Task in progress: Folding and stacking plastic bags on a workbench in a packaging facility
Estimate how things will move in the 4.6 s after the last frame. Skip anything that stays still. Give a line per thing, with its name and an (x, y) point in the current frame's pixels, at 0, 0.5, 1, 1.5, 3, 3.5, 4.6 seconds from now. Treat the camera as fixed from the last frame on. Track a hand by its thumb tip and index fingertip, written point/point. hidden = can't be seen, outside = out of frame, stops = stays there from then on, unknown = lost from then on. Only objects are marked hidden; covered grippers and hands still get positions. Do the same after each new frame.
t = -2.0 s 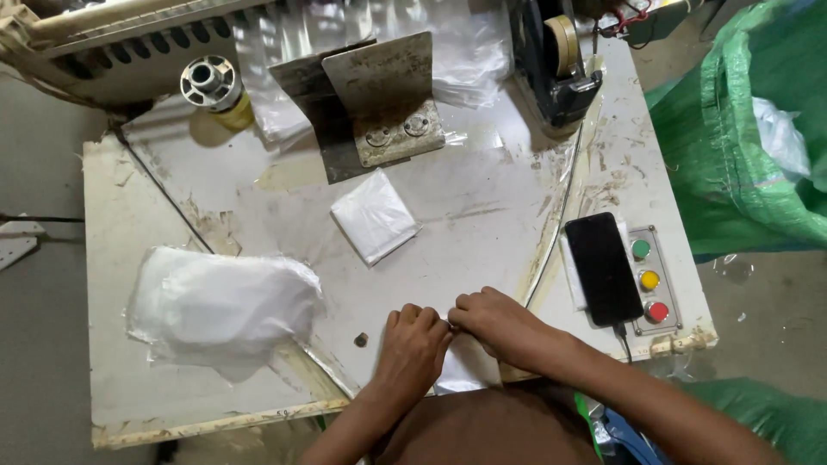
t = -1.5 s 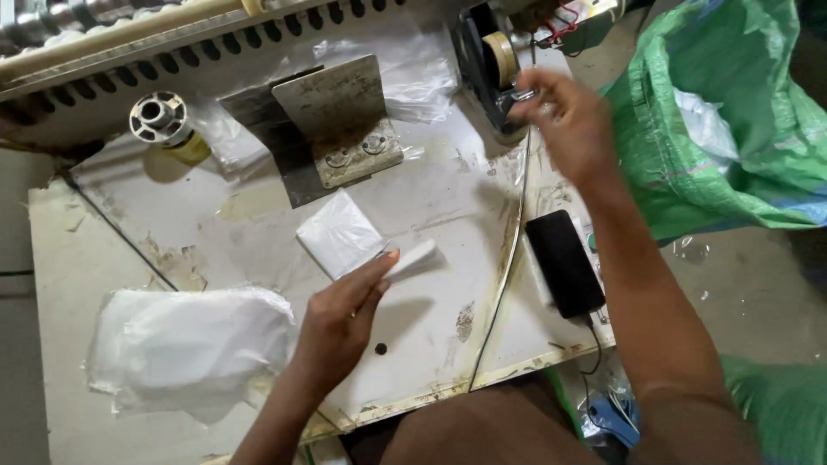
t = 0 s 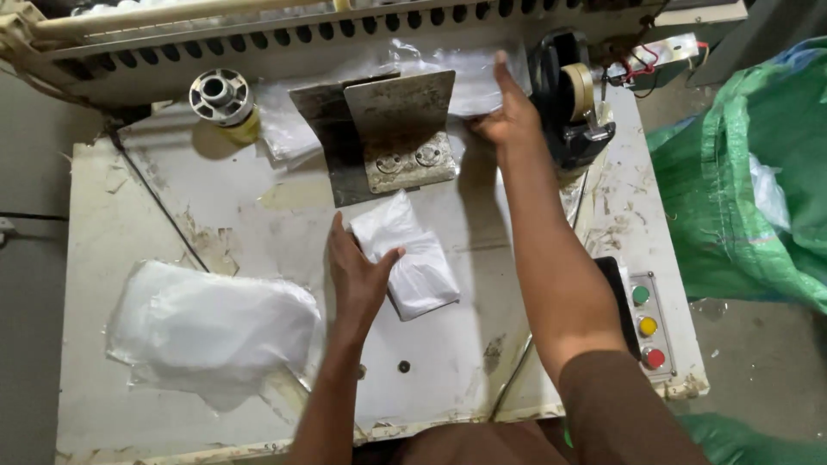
folded plastic bag packet: (385, 229) (304, 207) stops
folded plastic bag packet: (420, 275) (343, 243) stops
stack of clear plastic bags: (473, 84) (537, 80) (630, 296) (412, 423) (338, 303) (381, 338) (432, 318)
stack of clear plastic bags: hidden hidden (495, 174) (465, 262) (507, 256) (525, 249) (525, 249)
left hand: (401, 255)/(339, 220) (346, 233)/(287, 201) (555, 278)/(541, 272) (423, 371)/(412, 368) (320, 313)/(323, 326) (362, 332)/(363, 327) (422, 307)/(421, 298)
right hand: (498, 70)/(486, 83) (523, 84)/(524, 84) (609, 305)/(587, 281) (537, 373)/(505, 349) (504, 227)/(532, 233) (428, 287)/(429, 289) (809, 413)/(826, 350)

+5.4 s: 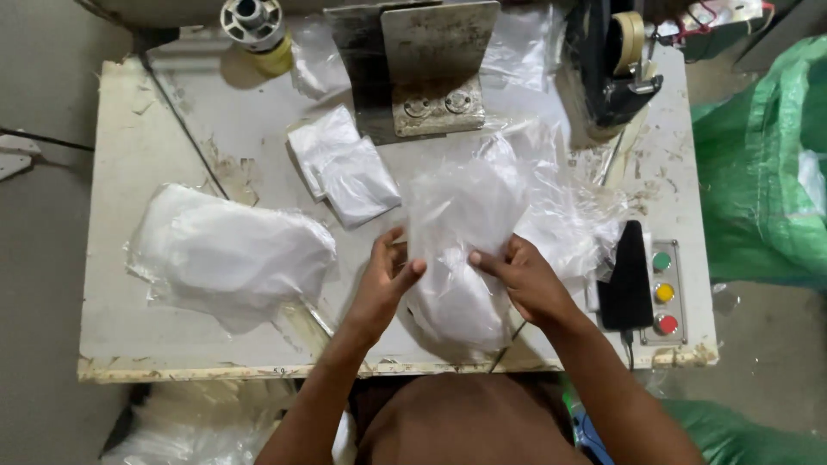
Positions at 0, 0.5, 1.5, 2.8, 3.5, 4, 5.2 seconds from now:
stack of clear plastic bags: (461, 252) (472, 409) (443, 342) (477, 305) (406, 350) (473, 302) (423, 281)
single clear plastic bag: hidden hidden hidden hidden (383, 309) (425, 279) (430, 281)
left hand: (432, 259)/(408, 235) (414, 378)/(443, 373) (428, 334)/(400, 303) (373, 314)/(369, 274) (377, 336)/(397, 324) (418, 304)/(411, 294) (438, 296)/(423, 252)
right hand: (464, 258)/(469, 246) (480, 420)/(468, 402) (454, 334)/(459, 316) (477, 316)/(472, 295) (402, 355)/(397, 333) (470, 283)/(449, 283) (468, 263)/(463, 242)

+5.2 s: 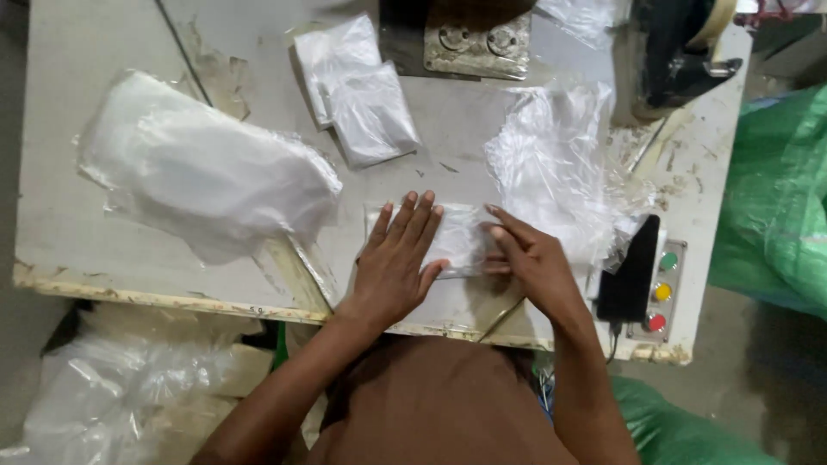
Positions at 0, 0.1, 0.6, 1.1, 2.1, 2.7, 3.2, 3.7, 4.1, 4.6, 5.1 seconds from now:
stack of clear plastic bags: (437, 240) (437, 239) (441, 239) (436, 271) (462, 237) (469, 246) (485, 249) (482, 285) stops
stack of clear plastic bags: (558, 168) (558, 168) (558, 168) (558, 168) (558, 168) (558, 168) (558, 168) (555, 181) (564, 190) (542, 181) (442, 400)
single clear plastic bag: (442, 240) (443, 238) (442, 238) (437, 271) hidden hidden hidden hidden hidden hidden hidden
left hand: (449, 258)/(440, 208) (453, 258)/(434, 201) (429, 248)/(433, 204) (432, 266)/(428, 231) (435, 249)/(465, 220) (457, 278)/(477, 265) (495, 284)/(513, 273) (504, 210)/(488, 171) (503, 176)/(520, 180) (538, 203)/(527, 181) (415, 389)/(432, 367)
right hand: (489, 229)/(485, 204) (523, 227)/(514, 206) (441, 265)/(456, 207) (449, 260)/(447, 224) (564, 194)/(572, 129) (761, 38)/(728, 56) (507, 294)/(514, 292) (602, 182)/(613, 176) (563, 198)/(584, 194) (541, 230)/(554, 229) (509, 404)/(449, 390)

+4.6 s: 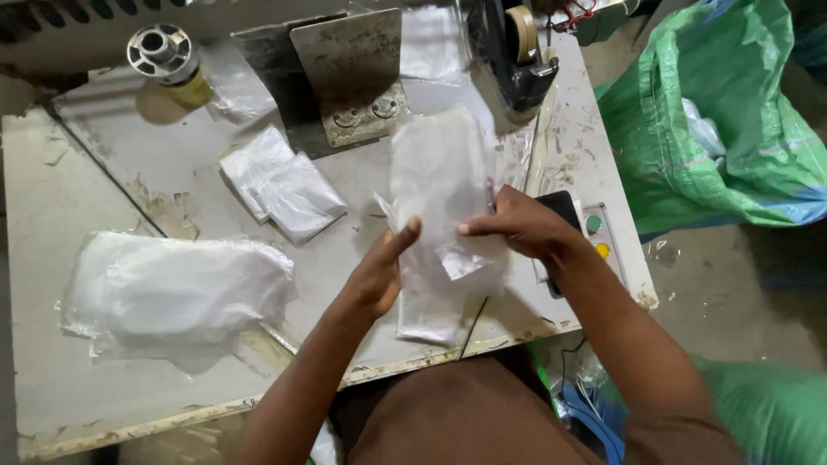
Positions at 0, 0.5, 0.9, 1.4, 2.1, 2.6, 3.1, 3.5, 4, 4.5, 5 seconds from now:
stack of clear plastic bags: (442, 200) (429, 420) (414, 401) (400, 347) (406, 365) (357, 337) (398, 280) (369, 258) (403, 294) (397, 297) (412, 293)
single clear plastic bag: hidden hidden hidden hidden (185, 299) (259, 325) (339, 271) (359, 264) (401, 294) (395, 287) (408, 290)
left hand: (425, 217)/(431, 205) (397, 413)/(409, 389) (384, 409)/(399, 425) (369, 334)/(365, 330) (271, 298)/(243, 297) (312, 323)/(325, 317) (342, 307)/(331, 271) (404, 297)/(417, 285) (406, 310)/(383, 268) (407, 310)/(384, 268) (407, 311)/(364, 271)
right hand: (443, 237)/(456, 233) (466, 390)/(424, 402) (427, 406)/(393, 388) (401, 346)/(394, 339) (405, 372)/(395, 366) (354, 348)/(341, 327) (399, 285)/(386, 287) (404, 274)/(397, 282) (405, 282)/(415, 294) (391, 336)/(380, 283) (414, 302)/(409, 268)

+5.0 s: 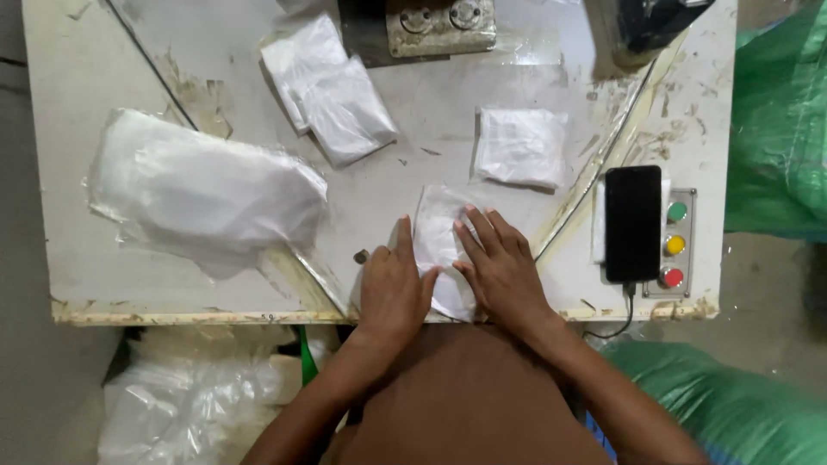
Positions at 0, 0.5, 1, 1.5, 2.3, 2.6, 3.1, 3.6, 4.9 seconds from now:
folded plastic bag packet: (302, 61) (302, 61) (302, 61) (302, 61) (302, 61) (302, 61) (299, 71) (523, 155) hidden
folded plastic bag packet: (348, 111) (348, 111) (348, 111) (348, 111) (348, 111) (348, 111) (346, 118) (525, 180) hidden
stack of clear plastic bags: (521, 147) (521, 147) (521, 147) (521, 147) (521, 147) (521, 147) (515, 148) (541, 174) hidden
stack of clear plastic bags: (447, 248) (459, 292) (457, 297) (434, 234) (471, 234) (530, 259) (513, 141) (547, 178) hidden
left hand: (440, 269)/(402, 217) (448, 282)/(444, 274) (449, 271)/(458, 231) (417, 271)/(446, 245) (486, 275)/(494, 262) (502, 282)/(520, 263) (333, 111)/(256, 79) (535, 177)/(500, 122) (402, 260)/(416, 260)
right hand: (452, 263)/(454, 225) (470, 274)/(446, 262) (451, 265)/(459, 255) outside/(679, 2) (495, 261)/(506, 255) (516, 274)/(547, 240) (513, 174)/(539, 98) (609, 161)/(546, 142) outside

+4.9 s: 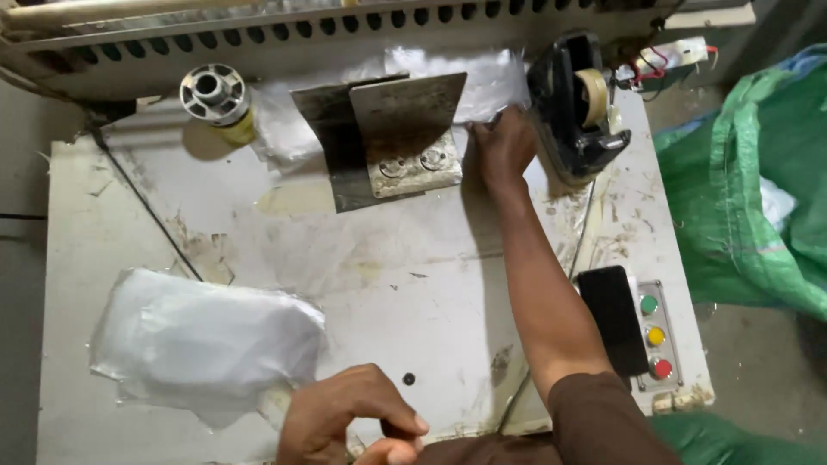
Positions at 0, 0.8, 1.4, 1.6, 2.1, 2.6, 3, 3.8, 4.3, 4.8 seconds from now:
stack of clear plastic bags: (284, 127) (424, 166) (515, 191) (422, 256) (361, 286) (353, 287) (365, 305) (363, 319) (302, 288) (422, 343)
stack of clear plastic bags: (481, 84) (558, 88) (678, 335) (618, 297) (504, 256) (482, 262) (455, 284) (467, 289) (495, 226) (549, 303)
left hand: (411, 439)/(422, 426) (441, 378)/(450, 345) (530, 201)/(525, 208) (427, 257)/(432, 251) (372, 373)/(371, 341) (384, 303)/(365, 214) (384, 302)/(385, 285) (345, 329)/(360, 292) (314, 308)/(286, 274) (436, 328)/(401, 308)
right hand: (473, 121)/(496, 120) (547, 99)/(561, 106) (666, 337)/(658, 322) (589, 293)/(600, 281) (546, 321)/(553, 293) (471, 277)/(477, 217) (486, 268)/(478, 261) (492, 264)/(486, 257) (498, 228)/(504, 206) (411, 360)/(420, 334)

